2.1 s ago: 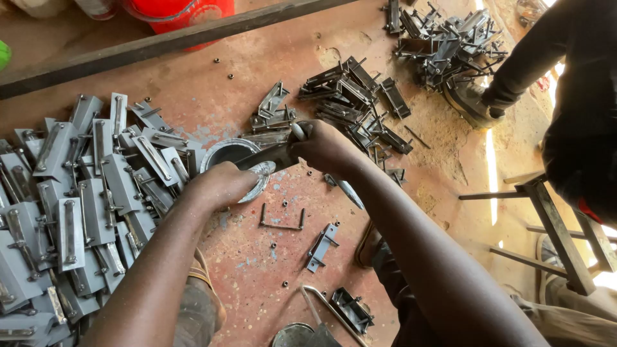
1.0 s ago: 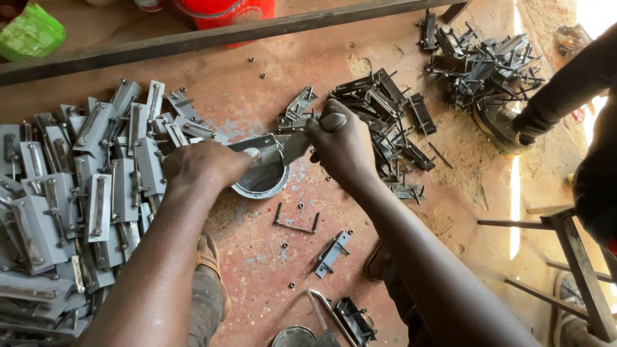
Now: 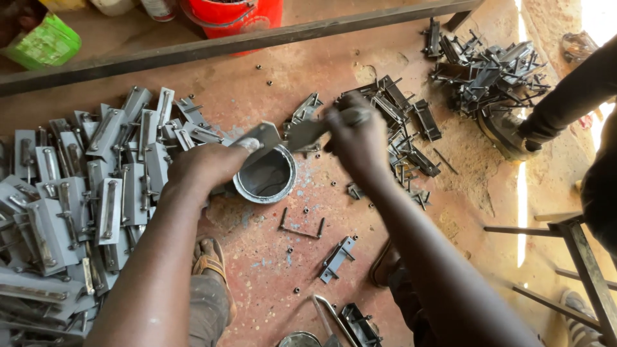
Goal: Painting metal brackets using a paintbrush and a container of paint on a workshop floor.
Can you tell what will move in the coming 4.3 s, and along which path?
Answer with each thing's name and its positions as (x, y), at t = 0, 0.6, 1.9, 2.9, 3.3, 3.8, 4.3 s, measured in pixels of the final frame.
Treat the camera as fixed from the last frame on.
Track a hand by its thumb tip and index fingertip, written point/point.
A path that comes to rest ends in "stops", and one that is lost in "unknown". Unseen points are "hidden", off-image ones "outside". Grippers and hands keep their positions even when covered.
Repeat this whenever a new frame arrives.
paintbrush coated in grey paint: (316, 128) (355, 88) (305, 120) (331, 220) (336, 239) (344, 228) (362, 205)
metal angle bracket with holes: (253, 143) (237, 105) (203, 85) (233, 137) (242, 140) (243, 130) (289, 146)
dark square U-bolt: (301, 232) (301, 232) (301, 232) (301, 232) (294, 227) (330, 197) (348, 150)
left hand: (245, 151)/(223, 164) (255, 110)/(271, 133) (218, 125)/(173, 76) (211, 161)/(207, 129) (219, 165)/(219, 127) (229, 150)/(222, 123) (268, 167)/(272, 129)
right hand: (329, 109)/(328, 118) (377, 79)/(364, 85) (331, 109)/(331, 122) (330, 186)/(333, 188) (298, 234)/(306, 227) (330, 210)/(332, 199) (350, 145)/(343, 152)

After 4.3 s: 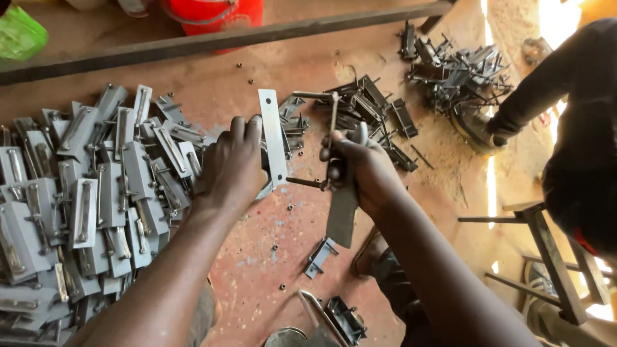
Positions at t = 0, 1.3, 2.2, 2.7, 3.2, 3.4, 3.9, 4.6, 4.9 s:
paintbrush coated in grey paint: (345, 193) (332, 183) (325, 198) (315, 206) hidden hidden hidden (339, 229) (339, 219)
metal angle bracket with holes: (272, 138) (278, 142) (283, 146) (269, 179) (161, 157) (155, 156) (151, 157) stops
dark square U-bolt: (332, 135) (312, 136) (285, 142) (268, 180) (156, 157) (147, 158) (145, 158) stops
left hand: (251, 159)/(255, 121) (252, 166)/(260, 126) (258, 171)/(265, 126) (257, 199)/(251, 164) (237, 132)/(237, 125) (221, 129)/(224, 126) (264, 141)/(256, 117) (287, 192)/(282, 173) (292, 196)/(281, 180)
right hand: (333, 135)/(326, 142) (310, 136)/(306, 146) (286, 147)/(293, 147) (276, 170)/(279, 176) (171, 163)/(193, 170) (162, 161)/(178, 170) (231, 190)/(239, 188) (349, 192)/(348, 203) (344, 184)/(355, 193)

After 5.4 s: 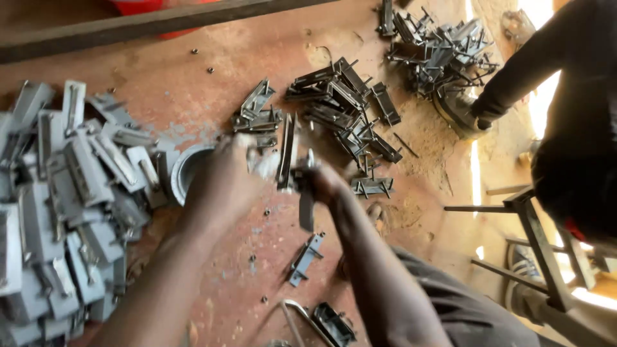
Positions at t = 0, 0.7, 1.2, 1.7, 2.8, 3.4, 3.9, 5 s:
paintbrush coated in grey paint: (307, 198) (298, 162) (280, 161) (316, 197) (305, 187) (330, 189) (287, 158) (228, 169)
metal angle bracket with holes: (287, 151) (251, 159) (248, 153) (193, 150) (230, 177) (268, 159) (189, 101) (162, 109)
dark square U-bolt: (288, 152) (249, 153) (259, 146) (289, 131) (303, 186) (306, 190) stops
left hand: (271, 157)/(254, 151) (257, 125)/(248, 144) (250, 131)/(239, 148) (183, 125)/(184, 131) (228, 160)/(232, 165) (255, 161)/(257, 167) (176, 142)/(178, 141) (121, 124)/(132, 117)
right hand: (292, 170)/(297, 169) (265, 179)/(275, 163) (267, 170)/(275, 153) (275, 141)/(282, 138) (315, 195)/(313, 197) (302, 121)/(306, 141) (294, 116)/(286, 155) (222, 175)/(221, 168)

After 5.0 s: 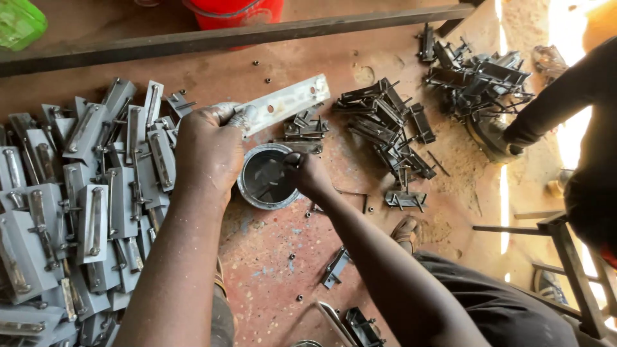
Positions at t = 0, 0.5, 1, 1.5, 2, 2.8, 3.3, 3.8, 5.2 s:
paintbrush coated in grey paint: (288, 166) (328, 158) (338, 121) (322, 125) (370, 107) (374, 104) (339, 117) (318, 129) (351, 110)
metal angle bracket with holes: (280, 105) (274, 101) (288, 137) (300, 139) (292, 134) (290, 125) (277, 120) (287, 128) (277, 127)
left hand: (253, 114)/(256, 109) (243, 104)/(245, 104) (264, 125)/(266, 139) (269, 119)/(279, 136) (255, 116)/(263, 132) (244, 107)/(248, 120) (246, 113)/(246, 124) (250, 126)/(254, 134) (237, 130)/(235, 142)
right hand: (283, 170)/(282, 164) (350, 139)/(339, 150) (368, 109)/(358, 118) (348, 109)/(344, 117) (396, 92)/(390, 100) (401, 89)/(396, 98) (374, 108)/(358, 102) (348, 118)/(336, 114) (372, 100)/(362, 93)

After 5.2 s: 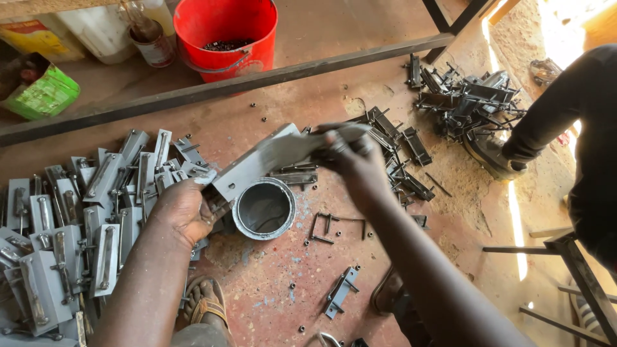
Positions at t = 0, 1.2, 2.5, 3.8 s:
paintbrush coated in grey paint: (310, 144) (343, 130) (352, 137) (342, 125)
metal angle bracket with holes: (256, 162) (263, 164) (279, 166) (254, 162)
left hand: (219, 168)/(220, 178) (225, 165)/(225, 170) (246, 160)/(254, 171) (216, 160)/(225, 170)
right hand: (325, 134)/(320, 129) (362, 120)/(357, 119) (371, 121)/(369, 125) (368, 117)/(360, 116)

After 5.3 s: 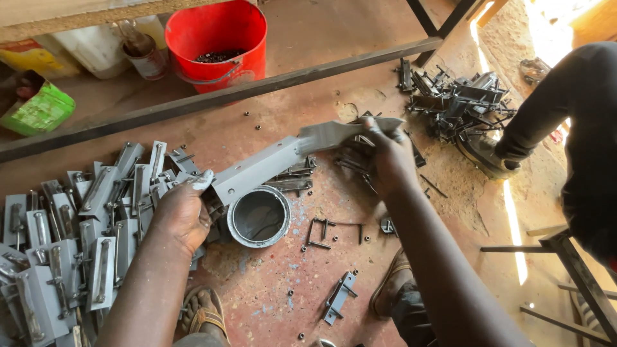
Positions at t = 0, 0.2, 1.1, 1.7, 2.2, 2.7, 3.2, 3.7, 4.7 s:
paintbrush coated in grey paint: (345, 132) (368, 121) (356, 126) (304, 189) (302, 198) (306, 199) (320, 139) (312, 151) (318, 145)
metal angle bracket with holes: (256, 171) (253, 167) (212, 186) (232, 182) (280, 177) (278, 181) (259, 172) (264, 172) (253, 165)
left hand: (218, 159)/(213, 175) (214, 178)/(216, 178) (188, 191)/(190, 187) (197, 190)/(190, 185) (243, 184)/(238, 185) (265, 197)/(265, 199) (231, 191)/(236, 188) (241, 183)/(248, 193) (227, 181)/(223, 190)
right hand: (365, 120)/(363, 120) (392, 111)/(387, 113) (376, 113)/(371, 116) (298, 177)/(294, 176) (273, 198)/(276, 197) (273, 202)/(278, 202) (338, 121)/(323, 133) (319, 142)/(315, 152) (327, 133)/(322, 144)

